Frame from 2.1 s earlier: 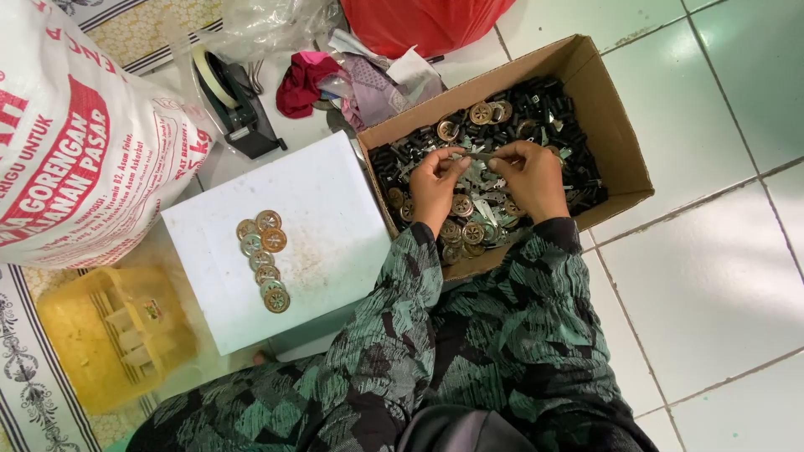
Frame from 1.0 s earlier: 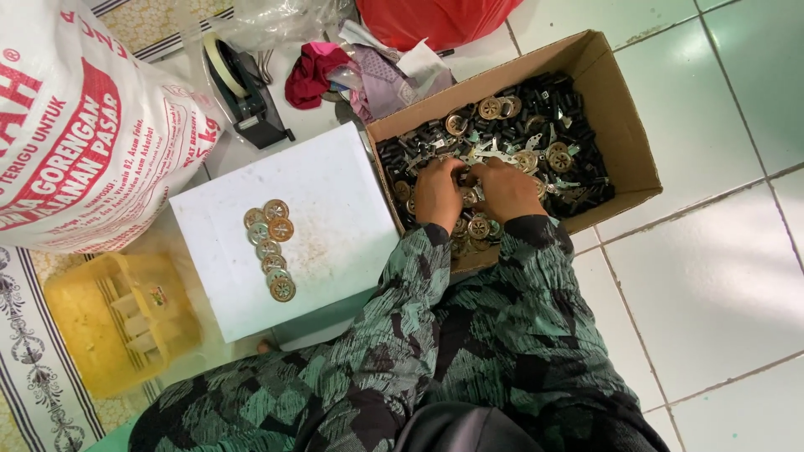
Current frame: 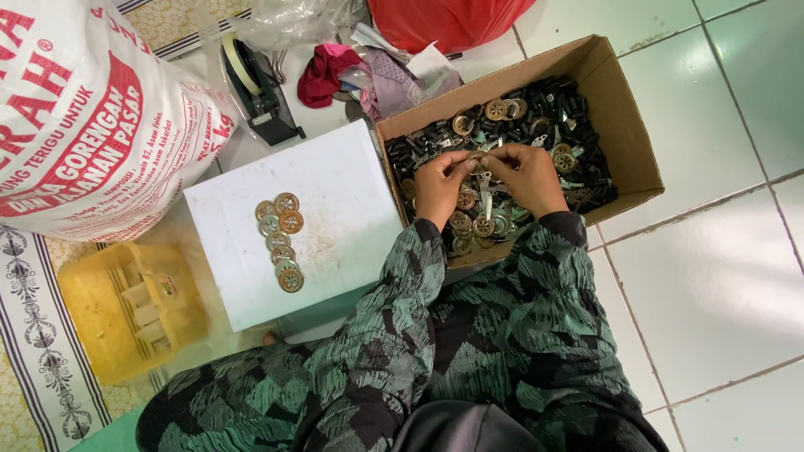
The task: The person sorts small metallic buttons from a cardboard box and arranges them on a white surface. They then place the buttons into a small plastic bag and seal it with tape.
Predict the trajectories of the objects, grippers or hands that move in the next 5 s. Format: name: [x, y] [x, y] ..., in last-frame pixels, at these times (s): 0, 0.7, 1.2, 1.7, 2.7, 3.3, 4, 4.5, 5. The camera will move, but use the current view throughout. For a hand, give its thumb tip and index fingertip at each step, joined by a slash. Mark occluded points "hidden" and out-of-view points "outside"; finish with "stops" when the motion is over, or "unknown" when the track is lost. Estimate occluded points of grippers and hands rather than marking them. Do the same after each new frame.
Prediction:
round metal button: [466, 159] [460, 155] [465, 154] [473, 154] [470, 157] [473, 153] [465, 149] [466, 154] [343, 266]
round metal button: [486, 157] [491, 154] [488, 154] [491, 153] [489, 153] [488, 152] [482, 150] [475, 154] [353, 275]
left hand: [470, 158]/[473, 152] [462, 155]/[458, 148] [454, 147]/[458, 144] [475, 156]/[473, 151] [470, 153]/[464, 137] [473, 152]/[472, 139] [471, 151]/[466, 136] [472, 156]/[474, 134] [349, 271]/[346, 243]
right hand: [490, 157]/[485, 159] [502, 148]/[501, 153] [501, 148]/[496, 153] [499, 150]/[494, 152] [497, 148]/[489, 144] [494, 150]/[490, 147] [496, 152]/[482, 138] [491, 154]/[488, 147] [354, 269]/[356, 263]

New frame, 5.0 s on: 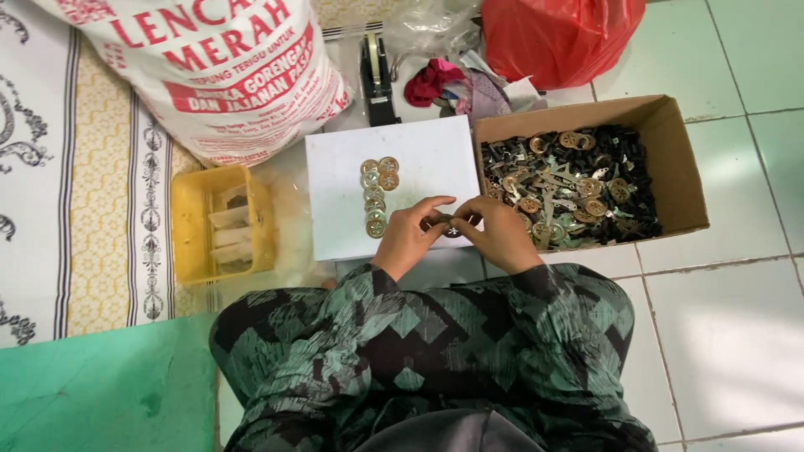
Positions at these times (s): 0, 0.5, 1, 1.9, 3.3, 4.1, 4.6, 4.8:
round metal button: [441, 221] [387, 196] [391, 191] stops
round metal button: [452, 227] [399, 207] stops
left hand: [445, 227]/[454, 199] [378, 205]/[369, 183] [387, 201]/[382, 187] [387, 203]/[378, 182] [365, 207]/[361, 201] [384, 231]/[372, 210] stops
right hand: [455, 221]/[456, 219] [398, 201]/[405, 204] [397, 194]/[406, 197] [396, 202]/[404, 183] [380, 236]/[386, 220] [392, 219]/[401, 199] stops

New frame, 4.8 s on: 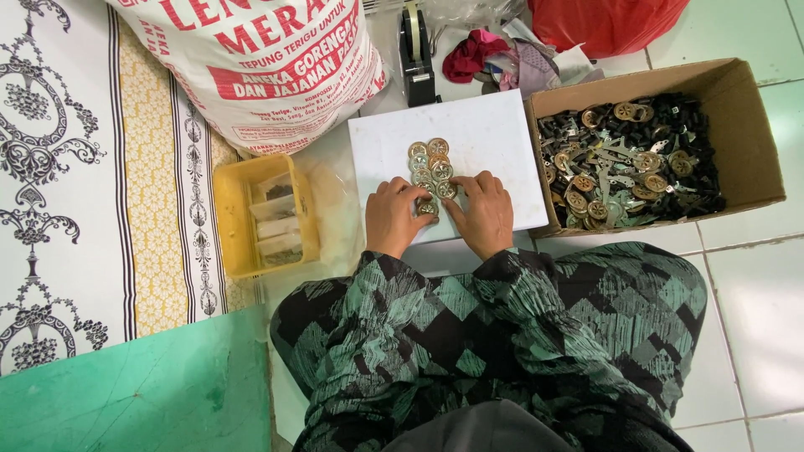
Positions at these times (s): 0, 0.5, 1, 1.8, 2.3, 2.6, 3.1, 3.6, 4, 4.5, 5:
round metal button: hidden hidden hidden hidden hidden hidden hidden hidden hidden [591, 176] [615, 141]
left hand: [432, 219]/[425, 199] [443, 199]/[439, 190] [583, 177]/[588, 162] [545, 174]/[553, 164] [550, 172]/[560, 158] [548, 177]/[556, 161] [550, 177]/[561, 162] [552, 188]/[567, 183] [559, 176]/[575, 168] [581, 146]/[588, 135] [579, 139]/[585, 127]
right hand: [445, 201]/[455, 184] [454, 214]/[456, 188] [615, 154]/[611, 137] [629, 168]/[621, 148] [610, 171]/[588, 163] [600, 180]/[586, 178] [600, 171]/[584, 154] [596, 205]/[595, 197] [591, 200]/[593, 177] [601, 174]/[599, 172] [624, 144]/[620, 137]

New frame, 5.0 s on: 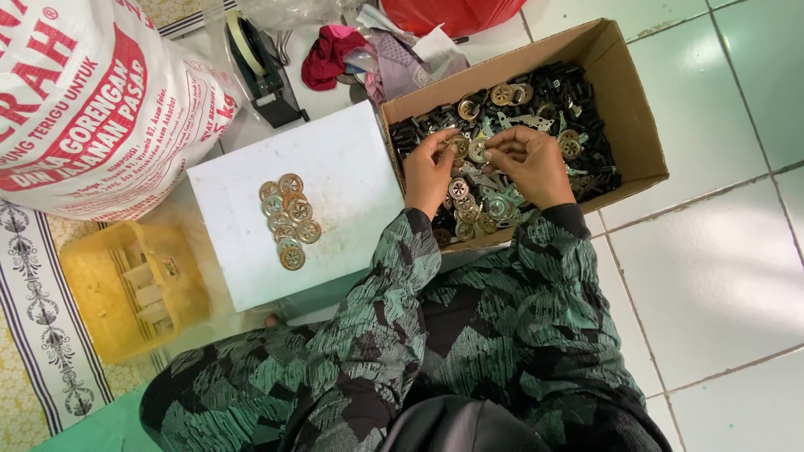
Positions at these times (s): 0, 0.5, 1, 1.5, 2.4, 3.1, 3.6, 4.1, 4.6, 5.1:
round metal button: [457, 146] [463, 145] [472, 135] [469, 130] [457, 139] [309, 239] [300, 240] stops
round metal button: [480, 149] [486, 144] [479, 150] [479, 147] [462, 158] [312, 256] [310, 255] [301, 259] [291, 266] [295, 263]
left hand: [451, 147]/[456, 131] [458, 139]/[468, 132] [464, 143]/[462, 113] [462, 135]/[459, 112] [456, 153]/[447, 120] [274, 269]/[257, 247] [301, 257]/[284, 241] [301, 259]/[285, 242] [279, 259]/[262, 246] [287, 263]/[273, 258]
right hand: [489, 152]/[486, 144] [495, 144]/[490, 135] [488, 150]/[489, 136] [490, 145]/[490, 139] [471, 146]/[472, 145] [314, 245]/[327, 241] [315, 243]/[328, 239] [318, 243]/[314, 237] [308, 268]/[308, 245] [310, 264]/[312, 247]

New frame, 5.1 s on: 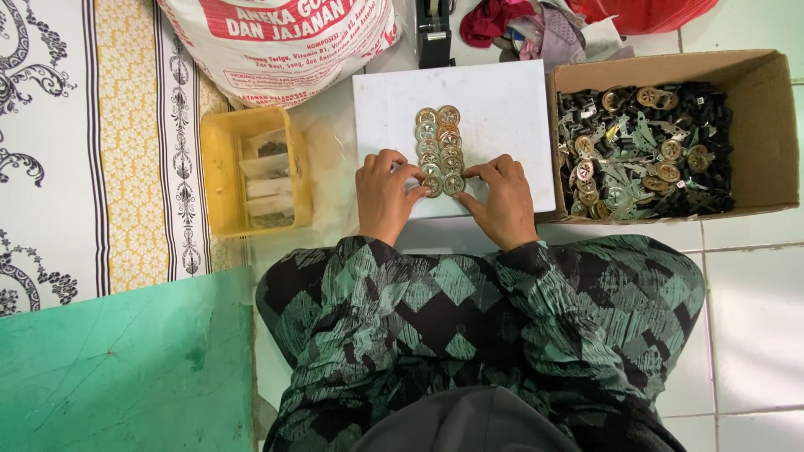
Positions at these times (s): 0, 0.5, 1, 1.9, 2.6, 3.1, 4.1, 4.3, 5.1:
left hand: [427, 188]/[418, 179] [433, 195]/[419, 177] [425, 173]/[419, 166] [385, 183]/[354, 174] [367, 182]/[350, 174] [362, 181]/[350, 173] [464, 215]/[459, 193] [465, 214]/[459, 192] [457, 208]/[446, 175]
right hand: [460, 192]/[469, 176] [459, 193]/[468, 174] [462, 188]/[470, 171] [505, 214]/[506, 202] [511, 213]/[511, 201] [500, 213]/[513, 191] stops

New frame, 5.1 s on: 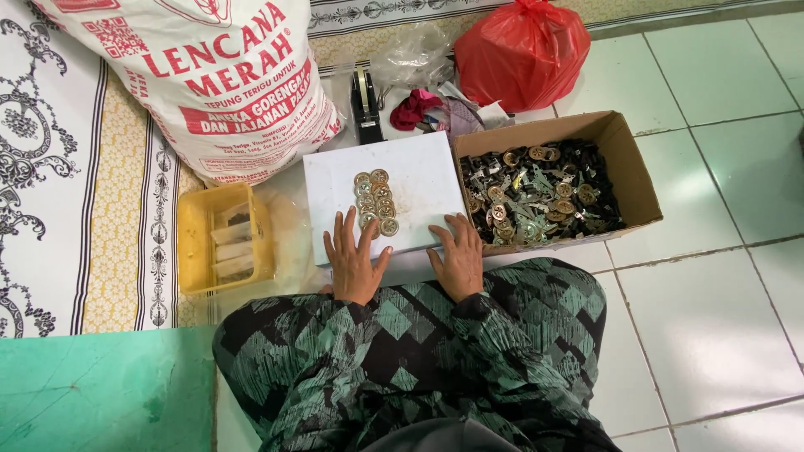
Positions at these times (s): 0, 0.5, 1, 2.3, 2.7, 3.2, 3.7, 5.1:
small clear plastic bag: hidden hidden hidden hidden [292, 228] [290, 210] [281, 220] [304, 223]
left hand: [388, 246]/[375, 219] [348, 232]/[320, 217] [347, 232]/[321, 218] [361, 224]/[347, 206] [252, 185]/[250, 176] [268, 204]/[266, 187] [272, 228]/[274, 211] [224, 215]/[234, 217]
right hand: [429, 248]/[432, 228] [429, 249]/[431, 228] [429, 249]/[431, 228] [382, 238]/[385, 213] [346, 199]/[343, 182] [302, 235]/[307, 235] [284, 222]/[280, 216] [375, 236]/[376, 232]

